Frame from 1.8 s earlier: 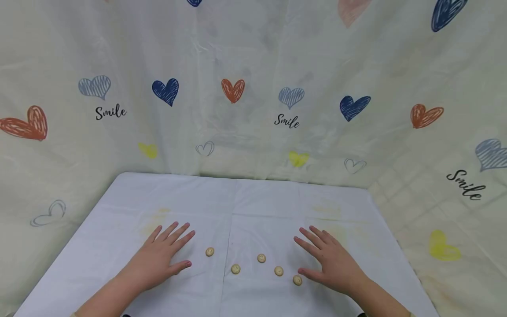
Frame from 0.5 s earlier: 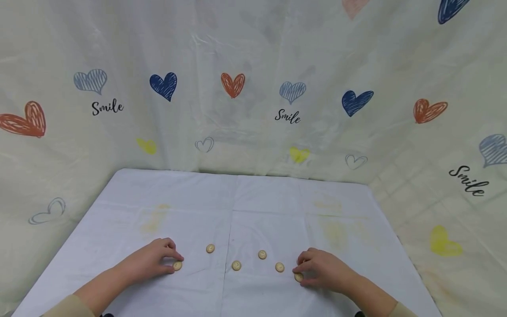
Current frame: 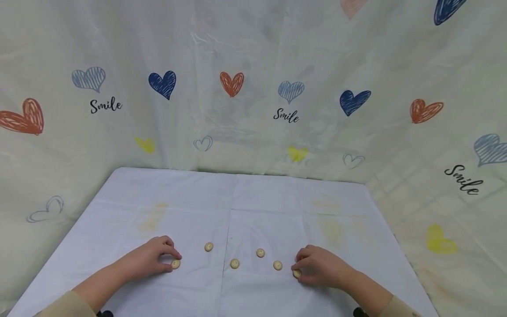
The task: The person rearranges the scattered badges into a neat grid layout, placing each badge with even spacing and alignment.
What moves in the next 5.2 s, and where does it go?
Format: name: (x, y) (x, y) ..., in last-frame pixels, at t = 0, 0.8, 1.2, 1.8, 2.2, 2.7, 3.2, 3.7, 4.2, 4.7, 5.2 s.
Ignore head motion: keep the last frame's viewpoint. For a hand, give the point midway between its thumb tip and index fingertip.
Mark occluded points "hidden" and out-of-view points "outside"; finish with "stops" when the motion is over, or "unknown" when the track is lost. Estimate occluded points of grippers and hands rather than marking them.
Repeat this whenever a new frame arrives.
round wooden badge: (296, 273) (277, 239) (256, 222) (240, 216) stops
round wooden badge: (277, 265) (277, 265) (277, 265) (277, 265) (277, 265) (277, 265) (277, 265) (277, 265) (277, 265) (278, 264) (267, 232)
right hand: (302, 276) (283, 244) (262, 225) (246, 217) (244, 216) (245, 215) (263, 232) (287, 257) (283, 267) (284, 266) (273, 235)

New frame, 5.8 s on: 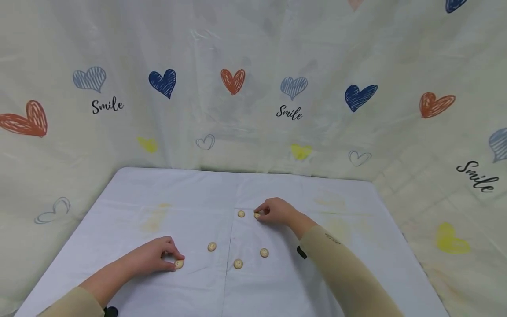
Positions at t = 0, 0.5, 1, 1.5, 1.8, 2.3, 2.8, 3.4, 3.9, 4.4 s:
round wooden badge: (264, 253) (264, 253) (264, 253) (264, 253) (264, 253) (264, 253) (264, 252) (271, 231) (274, 219) (272, 215)
right hand: (263, 217) (264, 219) (272, 241) (272, 251) (271, 253) (272, 256) (271, 256) (279, 235) (281, 223) (279, 217)

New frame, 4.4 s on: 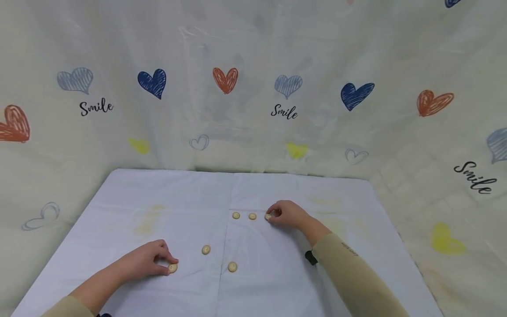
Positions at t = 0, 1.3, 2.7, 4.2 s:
round wooden badge: (232, 266) (232, 266) (234, 267) (260, 235)
right hand: (275, 219) (263, 238) (239, 271) (266, 238)

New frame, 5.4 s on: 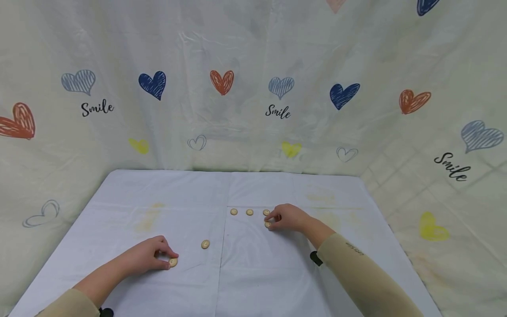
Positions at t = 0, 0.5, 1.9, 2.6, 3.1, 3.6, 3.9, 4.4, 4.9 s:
round wooden badge: (205, 244) (205, 244) (204, 245) (209, 239) (245, 222) (256, 218) (254, 221) (248, 223) (248, 224)
right hand: (274, 226) (257, 227) (211, 247) (216, 241) (251, 225) (262, 221) (260, 223) (255, 225) (267, 219)

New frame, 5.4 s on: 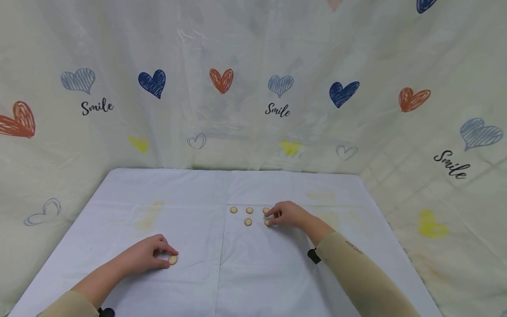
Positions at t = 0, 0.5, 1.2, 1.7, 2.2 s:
round wooden badge: (173, 260) (172, 260) (173, 258) (190, 237) (221, 223)
left hand: (181, 262) (180, 264) (181, 261) (196, 240) (227, 226)

